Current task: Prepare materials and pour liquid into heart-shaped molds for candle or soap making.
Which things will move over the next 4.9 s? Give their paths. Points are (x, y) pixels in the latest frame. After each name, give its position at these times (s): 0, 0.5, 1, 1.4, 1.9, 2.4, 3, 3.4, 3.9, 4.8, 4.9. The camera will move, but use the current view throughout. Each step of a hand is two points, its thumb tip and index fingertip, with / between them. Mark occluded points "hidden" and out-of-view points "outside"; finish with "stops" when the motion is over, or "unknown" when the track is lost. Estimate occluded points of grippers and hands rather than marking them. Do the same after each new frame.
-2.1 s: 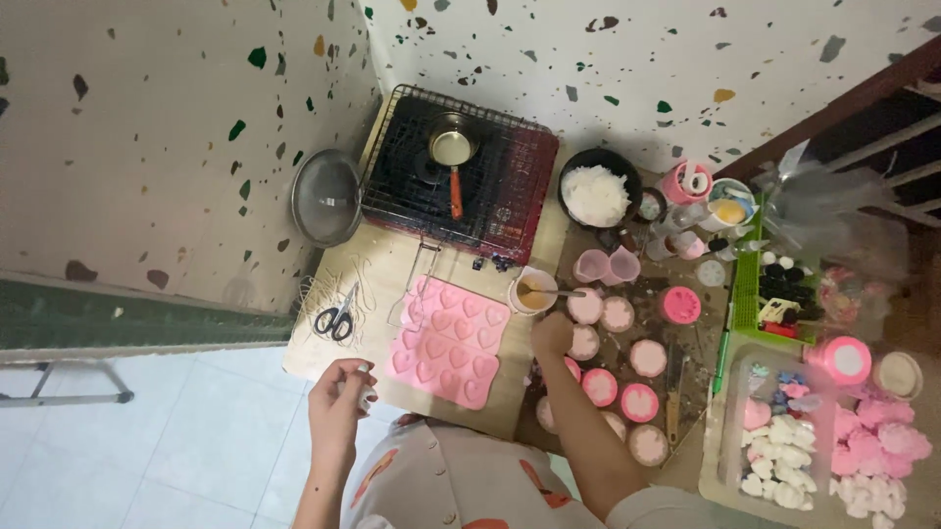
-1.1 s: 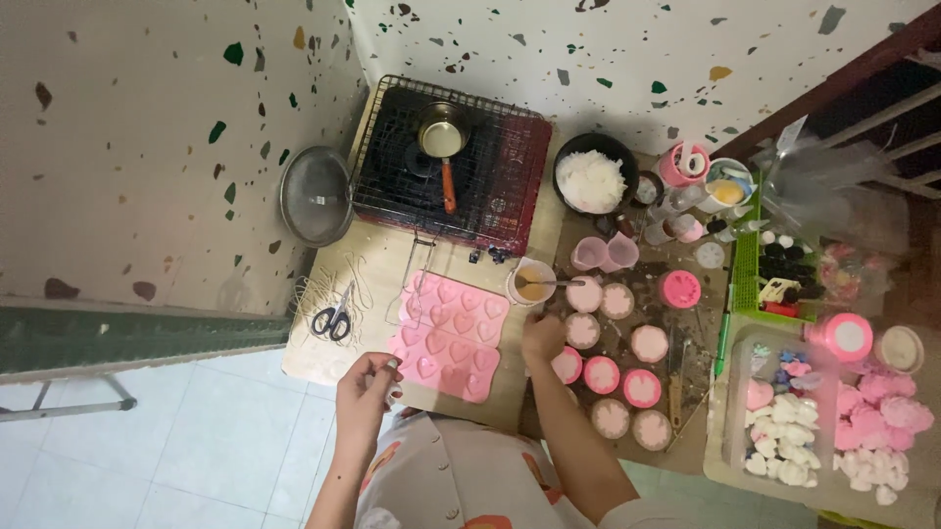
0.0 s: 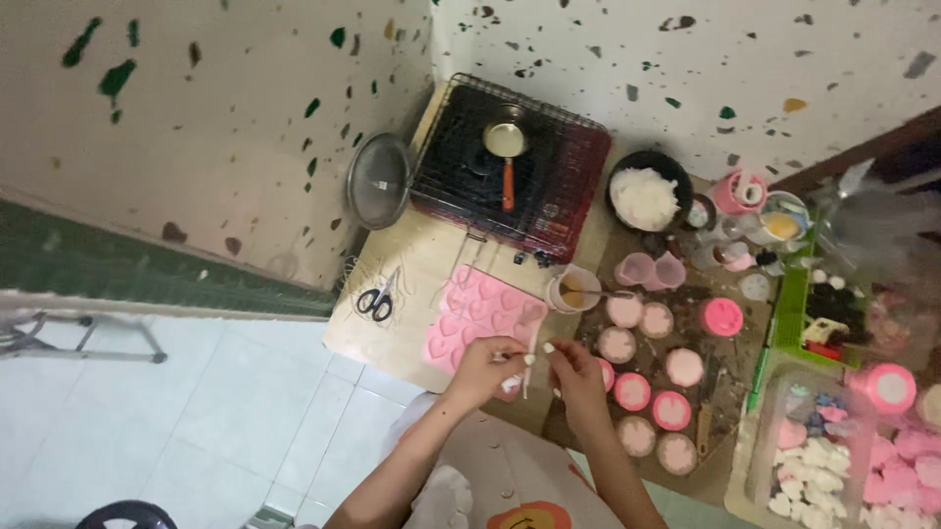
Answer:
translucent plastic pouring cup: (575, 289) (575, 289) (575, 289) (575, 289) (563, 291) (571, 293) (587, 317) (600, 314) (619, 312) stops
metal spoon: (594, 292) (594, 292) (575, 286) (571, 287) (567, 295) (576, 298) (602, 327) (608, 339) (630, 338) (634, 337) (644, 315)
left hand: (527, 362)/(528, 361) (381, 313)/(377, 309) (355, 302)/(355, 299) (534, 322)/(536, 298) (568, 303)/(547, 273) (577, 304)/(555, 278) (587, 335)/(571, 289) (600, 349)/(586, 293) (615, 347)/(603, 287) (613, 342)/(597, 284) (610, 330)/(598, 287)
right hand: (552, 355)/(548, 347) (594, 290)/(603, 277) (580, 287)/(579, 279) (574, 291)/(573, 283) (570, 296)/(572, 286) (586, 300)/(586, 289) (597, 358)/(601, 332) (618, 371)/(621, 352) (636, 376)/(640, 354) (634, 375)/(640, 344) (636, 372)/(641, 342)

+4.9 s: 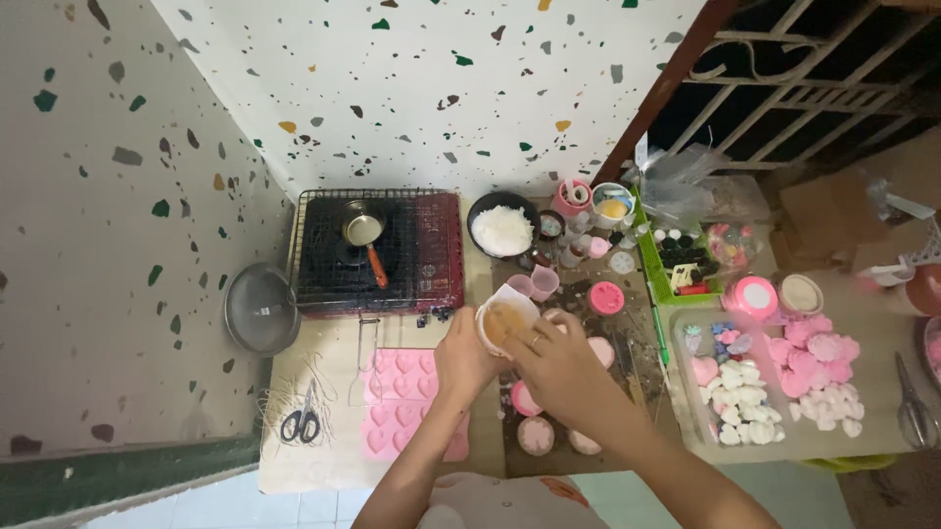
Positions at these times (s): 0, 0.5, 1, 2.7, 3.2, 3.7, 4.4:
translucent plastic pouring cup: (506, 323) (502, 321) (501, 312) (592, 413) (663, 495) (626, 441) (522, 309)
metal spoon: (503, 323) (505, 318) (505, 315) (680, 403) (680, 403) (680, 403) (525, 308)
left hand: (508, 348)/(480, 317) (514, 358)/(479, 309) (503, 348)/(475, 303) (563, 431)/(522, 313) (595, 512)/(604, 464) (568, 448)/(554, 353) (533, 350)/(498, 306)
right hand: (519, 372)/(508, 346) (518, 366)/(508, 342) (517, 371)/(509, 349) (770, 502)/(738, 440) unknown

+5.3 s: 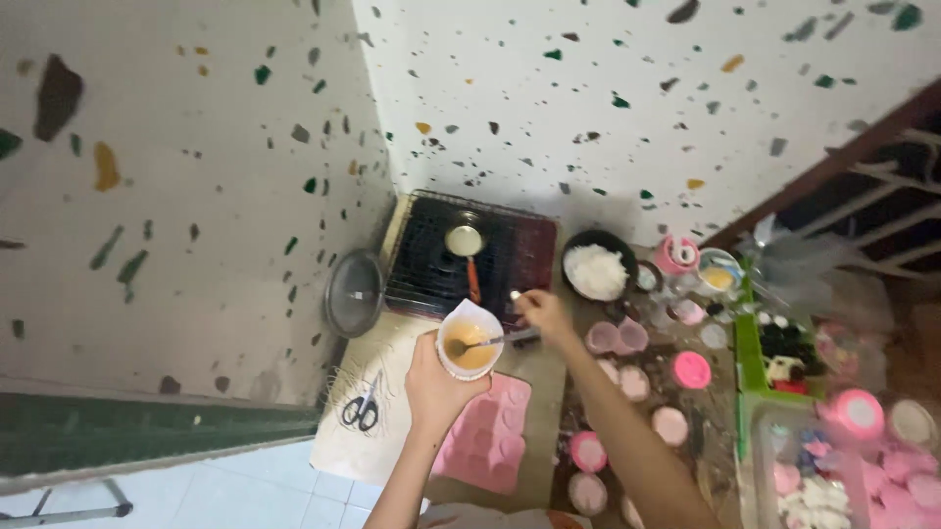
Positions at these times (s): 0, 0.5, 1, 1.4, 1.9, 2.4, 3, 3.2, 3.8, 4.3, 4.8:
translucent plastic pouring cup: (469, 341) (439, 330) (462, 305) (479, 299) (478, 299) (475, 298) (442, 343) (432, 351) (451, 345) (526, 353) (564, 370)
metal spoon: (490, 341) (490, 341) (490, 341) (490, 341) (490, 341) (490, 341) (490, 341) (490, 341) (490, 341) (490, 341) (605, 394)
small saucepan with orange handle: (465, 240) (462, 237) (500, 207) (508, 226) (499, 235) (502, 232) (458, 237) (447, 240) stops
left hand: (487, 369)/(449, 336) (451, 356)/(420, 315) (471, 338)/(441, 299) (484, 335)/(457, 291) (485, 332)/(457, 288) (483, 329)/(454, 287) (455, 373)/(422, 332) (447, 379)/(411, 335) (463, 378)/(431, 329) (532, 388)/(510, 336) (569, 410)/(549, 355)
right hand: (516, 295)/(515, 304) (483, 279)/(478, 288) (557, 267)/(545, 274) (579, 292)/(568, 287) (574, 304)/(571, 293) (571, 293)/(562, 291) (493, 275)/(489, 288) (481, 274)/(477, 288) (538, 319)/(535, 291) (607, 372)/(612, 330) (661, 424)/(673, 381)

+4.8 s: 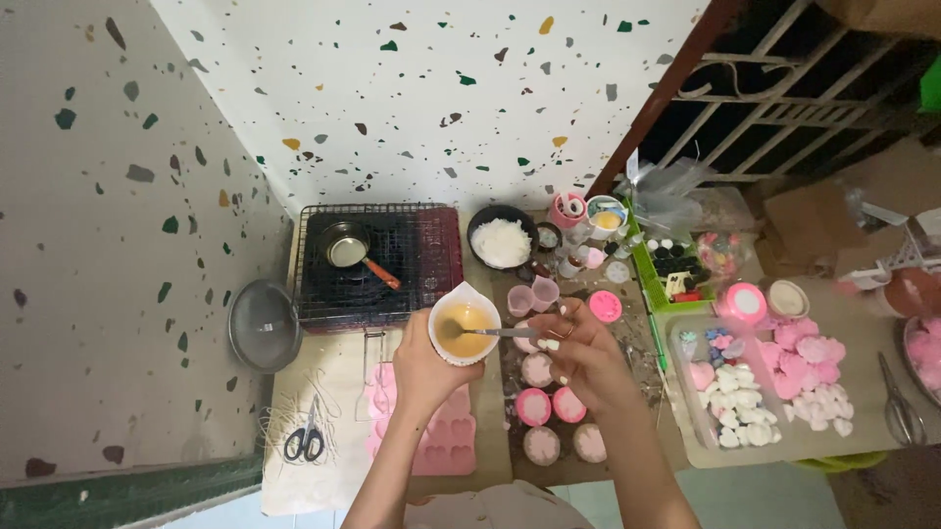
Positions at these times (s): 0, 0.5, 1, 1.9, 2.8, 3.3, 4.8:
translucent plastic pouring cup: (465, 326) (487, 341) (498, 334) (502, 323) (508, 321) (508, 319) (512, 328)
metal spoon: (494, 332) (518, 360) (506, 360) (520, 325) (524, 340) (527, 319) (538, 346)
left hand: (478, 361)/(447, 317) (503, 374)/(467, 323) (513, 377)/(478, 322) (520, 366)/(486, 320) (526, 362)/(494, 318) stops
right hand: (557, 346)/(558, 306) (561, 375)/(545, 324) (525, 372)/(519, 352) (524, 350)/(516, 328) (527, 347)/(508, 325) (530, 337)/(526, 322) (543, 352)/(539, 340)

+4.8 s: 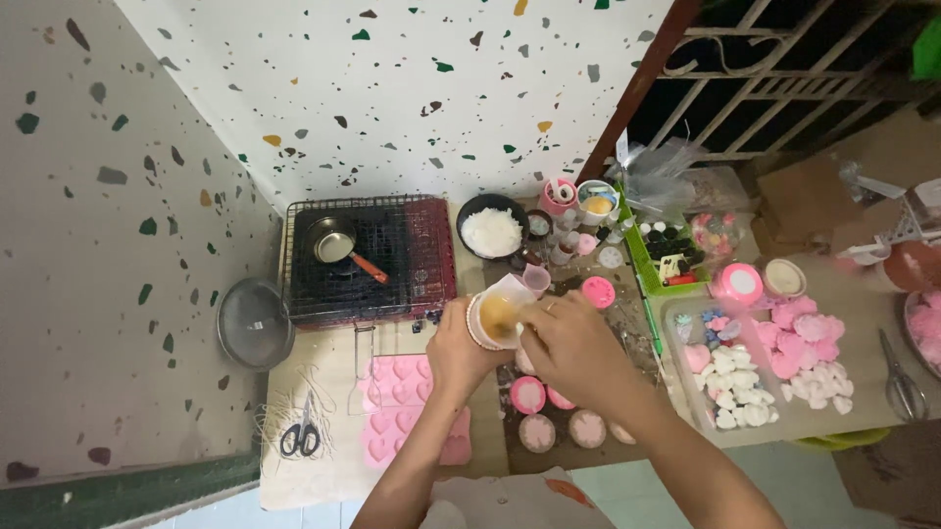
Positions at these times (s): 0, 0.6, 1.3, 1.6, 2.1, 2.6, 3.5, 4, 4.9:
metal spoon: (507, 325) (502, 314) (503, 315) (516, 318) (513, 329) (508, 323) hidden hidden (523, 312)
right hand: (527, 334)/(523, 322) (528, 333)/(519, 315) (525, 332)/(517, 315) (529, 343)/(522, 324) (524, 349)/(518, 329) (554, 378)/(536, 351) (934, 478)/(909, 462) unknown

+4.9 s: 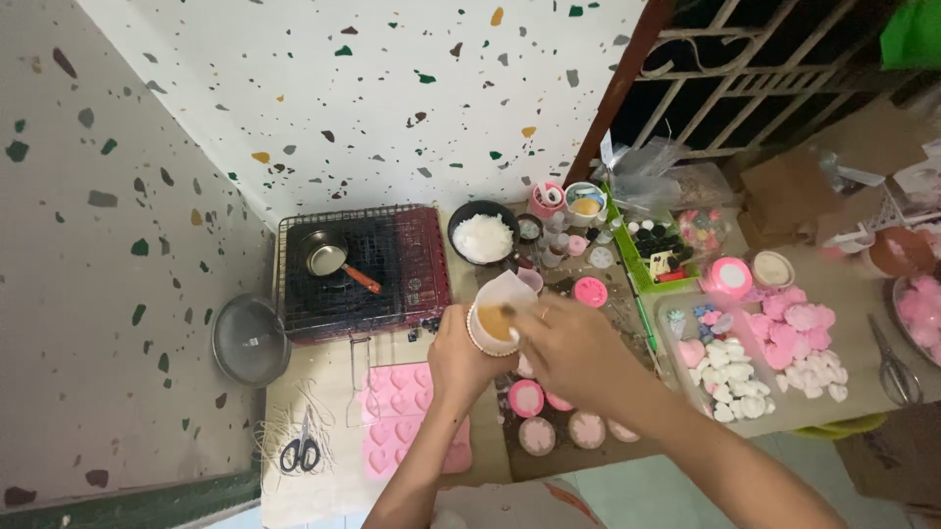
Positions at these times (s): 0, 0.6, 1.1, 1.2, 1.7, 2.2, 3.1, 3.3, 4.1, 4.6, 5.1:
translucent plastic pouring cup: (501, 314) (501, 315) (486, 292) (484, 291) (486, 318) (498, 330) (506, 326) (508, 327) (530, 331) stops
metal spoon: (509, 313) (505, 322) (492, 305) (491, 290) (502, 326) (519, 347) (521, 333) (515, 337) (579, 352) (579, 352) (551, 359)
left hand: (519, 354)/(480, 315) (515, 351)/(476, 313) (502, 325)/(465, 281) (502, 328)/(464, 283) (509, 353)/(466, 313) (524, 364)/(478, 329) (530, 362)/(484, 328) (530, 363)/(484, 329) (550, 367)/(500, 338) stops
right hand: (520, 345)/(509, 322) (514, 346)/(505, 331) (504, 308)/(497, 296) (503, 304)/(496, 294) (513, 331)/(509, 325) (532, 345)/(528, 338) (539, 347)/(526, 335) (538, 340)/(531, 334) (536, 373)/(538, 331) (539, 383)/(536, 340) (589, 385)/(571, 371)

